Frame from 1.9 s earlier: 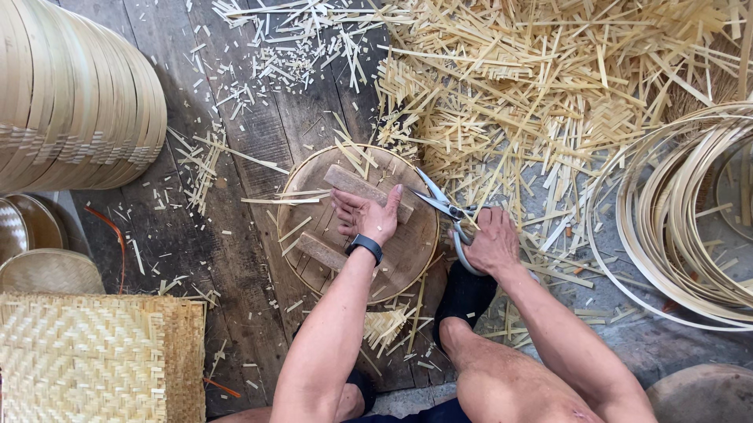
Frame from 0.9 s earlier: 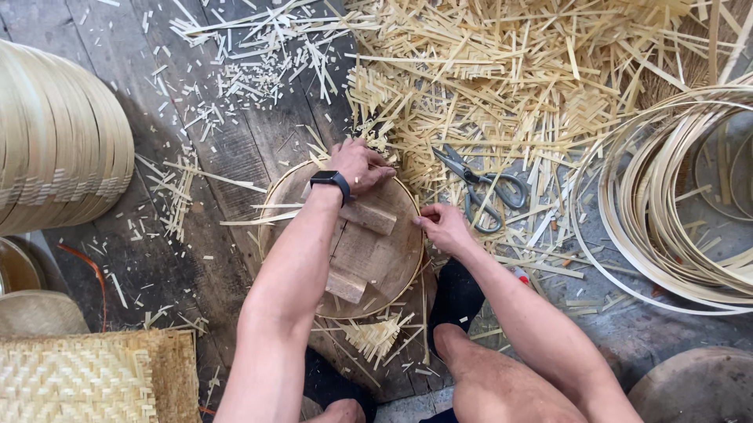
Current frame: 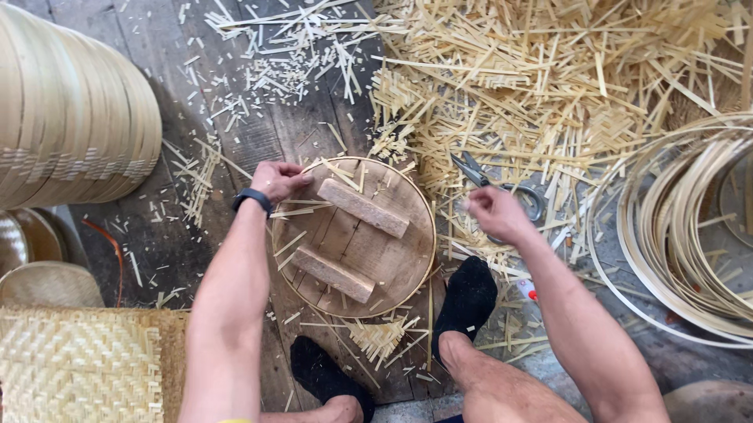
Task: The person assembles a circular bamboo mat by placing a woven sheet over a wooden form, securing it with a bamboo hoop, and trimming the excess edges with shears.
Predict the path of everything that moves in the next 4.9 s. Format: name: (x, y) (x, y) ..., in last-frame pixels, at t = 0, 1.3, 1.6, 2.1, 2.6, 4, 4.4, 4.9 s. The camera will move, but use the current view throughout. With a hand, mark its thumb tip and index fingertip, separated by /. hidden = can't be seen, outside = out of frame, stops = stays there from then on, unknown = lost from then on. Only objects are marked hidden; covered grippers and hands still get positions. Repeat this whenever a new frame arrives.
round wooden form: (354, 236) (354, 236) (351, 228) (350, 206) (340, 215) (419, 261) (381, 225) (366, 220)
round woven bamboo tray: (354, 236) (356, 226) (356, 225) (354, 204) (344, 211) (308, 174) (226, 193) (342, 211)
left hand: (310, 179)/(304, 173) (304, 276)/(304, 282) (312, 283)/(315, 286) (372, 281)/(369, 279) (362, 277)/(353, 276) (241, 222)/(226, 179) (78, 217)/(116, 209) (245, 189)/(255, 193)
right hand: (466, 205)/(470, 206) (429, 230)/(433, 230) (426, 228)/(431, 227) (427, 226)/(432, 224) (386, 232)/(410, 199) (468, 277)/(442, 248) (418, 265)/(405, 247) (438, 282)/(435, 265)

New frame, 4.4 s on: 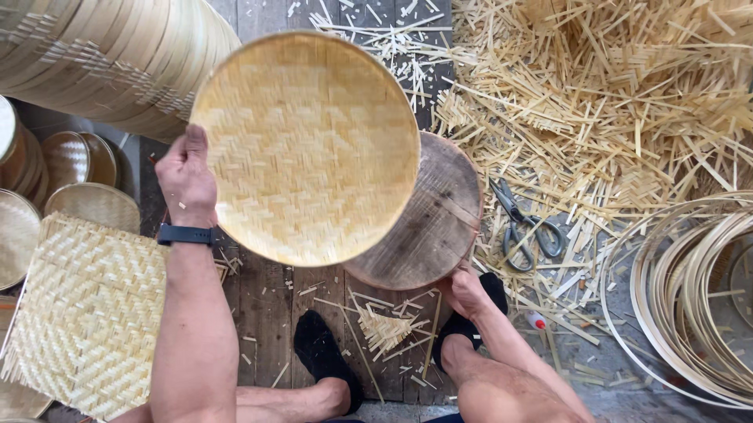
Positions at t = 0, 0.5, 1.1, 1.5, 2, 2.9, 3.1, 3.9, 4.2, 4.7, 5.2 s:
round wooden form: (421, 217) (409, 209) (392, 199) stops
round woven bamboo tray: (305, 149) (382, 205) (399, 172) (394, 178) outside outside outside hidden hidden hidden hidden
square woven bamboo sheet: (85, 317) (85, 317) (85, 317) (85, 317) (85, 317) (85, 317) (85, 317) (103, 328) (78, 333) (20, 346) (158, 315)
left hand: (195, 125)/(212, 136) (308, 159)/(310, 169) (417, 266)/(426, 242) (346, 250)/(353, 236) outside outside outside (198, 333)/(155, 327) (157, 328)/(152, 318) (53, 318)/(64, 326) (250, 319)/(252, 299)
right hand: (440, 267)/(431, 250) (458, 284)/(459, 268) (460, 270)/(460, 264) (459, 265)/(460, 259) (464, 264)/(467, 260) (467, 260)/(469, 256) (468, 261)/(470, 256) (474, 252)/(473, 248) (478, 246)/(478, 242) (470, 244)/(470, 240) (471, 248)/(469, 252)

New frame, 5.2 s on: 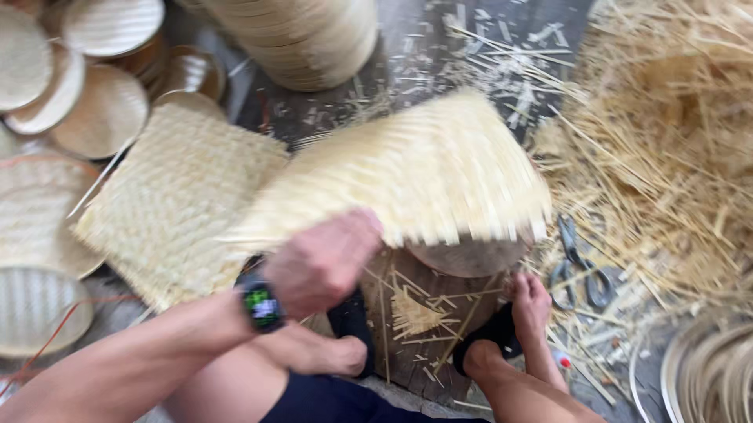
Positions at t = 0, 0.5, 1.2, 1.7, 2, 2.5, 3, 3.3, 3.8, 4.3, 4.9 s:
square woven bamboo sheet: (400, 176) (472, 217) (478, 192) (487, 185) (469, 205) (463, 208) (464, 204) (462, 205) (457, 206) (465, 212) (465, 212)
thin bamboo hoop: hidden hidden hidden hidden hidden hidden hidden hidden hidden outside (744, 285)
left hand: (359, 243)/(369, 226) (401, 204)/(377, 184) (395, 190)/(386, 190) (405, 205)/(403, 212) (394, 199)/(385, 193) (402, 205)/(382, 179) (425, 281)/(420, 284) (420, 283)/(415, 283) (419, 275)/(422, 274) (455, 321)/(447, 322) (522, 219)/(523, 209)
right hand: (519, 276)/(515, 280) (534, 258)/(537, 255) (451, 240)/(467, 210) (455, 245)/(470, 214) (490, 228)/(516, 209) (532, 241)/(538, 241) (530, 237)/(538, 237) (527, 238)/(532, 240) (719, 325)/outside outside outside

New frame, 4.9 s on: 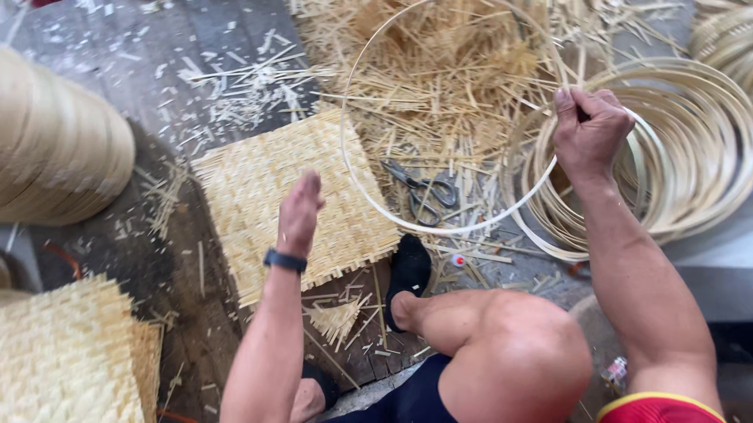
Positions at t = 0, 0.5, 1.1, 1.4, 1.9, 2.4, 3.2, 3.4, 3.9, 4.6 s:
thin bamboo hoop: (453, 114) (382, 144) (317, 126) (275, 134) (277, 188) (293, 200) (298, 203) (301, 205) (298, 206) (304, 207)
left hand: (312, 176)/(315, 169) (329, 259)/(333, 250) (210, 215)/(240, 209) (193, 225)/(215, 229) (188, 234)/(188, 224) (230, 245)/(219, 240) (235, 246)/(229, 246) (237, 246)/(231, 246) (235, 245)/(229, 246) (267, 145)/(266, 148)
right hand: (561, 93)/(567, 89) (486, 40)/(451, 78) (434, 68)/(415, 89) (405, 110)/(381, 118) (361, 157)/(362, 154) (363, 185)/(366, 174) (368, 185)/(372, 177) (370, 185)/(375, 178) (365, 188)/(373, 180) (330, 275)/(296, 241)

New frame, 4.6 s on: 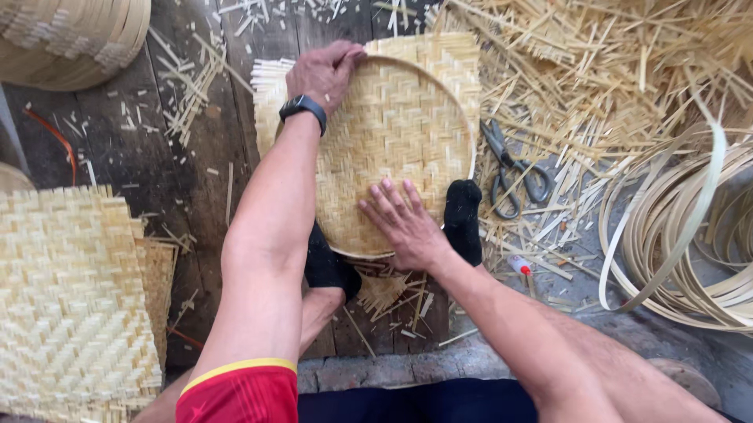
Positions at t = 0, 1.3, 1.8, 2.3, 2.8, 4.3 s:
square woven bamboo sheet: (376, 150) (374, 141) (375, 139) (375, 138) (375, 145) (383, 128)
thin bamboo hoop: (382, 156) (375, 141) (379, 134) (376, 134) (376, 139) (401, 115)
left hand: (361, 50)/(356, 48) (363, 45)/(365, 45) (376, 31)/(365, 51) (389, 31)/(365, 58) (390, 40)/(367, 58) outside
right hand: (389, 250)/(362, 201) (387, 71)/(394, 46) (427, 35)/(433, 44) (445, 50)/(455, 63) (434, 48)/(438, 72) outside

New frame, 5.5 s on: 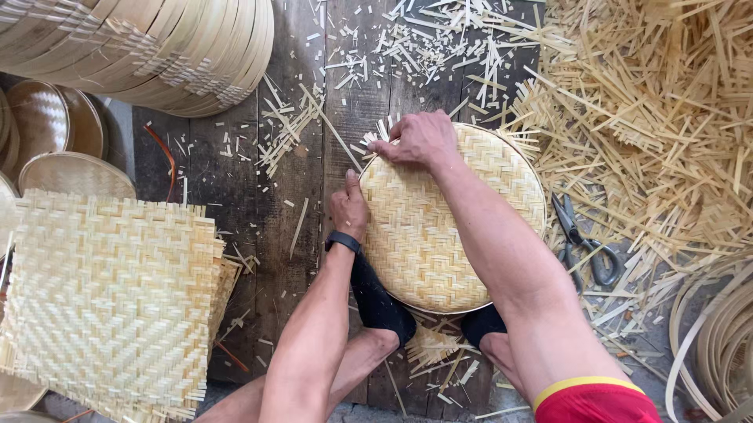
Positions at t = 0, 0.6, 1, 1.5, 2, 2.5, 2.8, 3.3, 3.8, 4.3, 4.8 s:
metal shears: (580, 244) (580, 244) (580, 244) (580, 244) (580, 244) (580, 244) (580, 244) (580, 244) (566, 243) (547, 227) (540, 197)
round wooden form: hidden hidden hidden hidden (444, 217) (456, 227) (464, 234) (451, 240) (451, 228) stops
square woven bamboo sheet: (447, 217) (402, 272) (460, 270) (443, 209) (451, 225) (464, 236) (476, 246) (461, 247) (462, 236) stops
thin bamboo hoop: (451, 219) (401, 274) (459, 272) (442, 210) (451, 225) (464, 236) (476, 245) (461, 247) (462, 235) stops
left hand: (351, 170)/(361, 200) (307, 214)/(307, 217) (328, 208)/(326, 213) (331, 179)/(347, 183) (363, 199)/(357, 189) (434, 239)/(382, 213) (423, 255)/(384, 222) (426, 248)/(395, 208) (497, 249)/(474, 188) (479, 258)/(490, 211) (477, 262)/(493, 212)
right hand: (366, 152)/(392, 145) (588, 295)/(608, 274) (653, 373)/(655, 346) (541, 186)/(519, 192) (548, 209)/(540, 203) (472, 219)/(475, 168) (497, 243)/(510, 203) (529, 228)/(540, 212) (563, 271)/(591, 257) (546, 243)/(579, 237) (545, 209)/(578, 212)

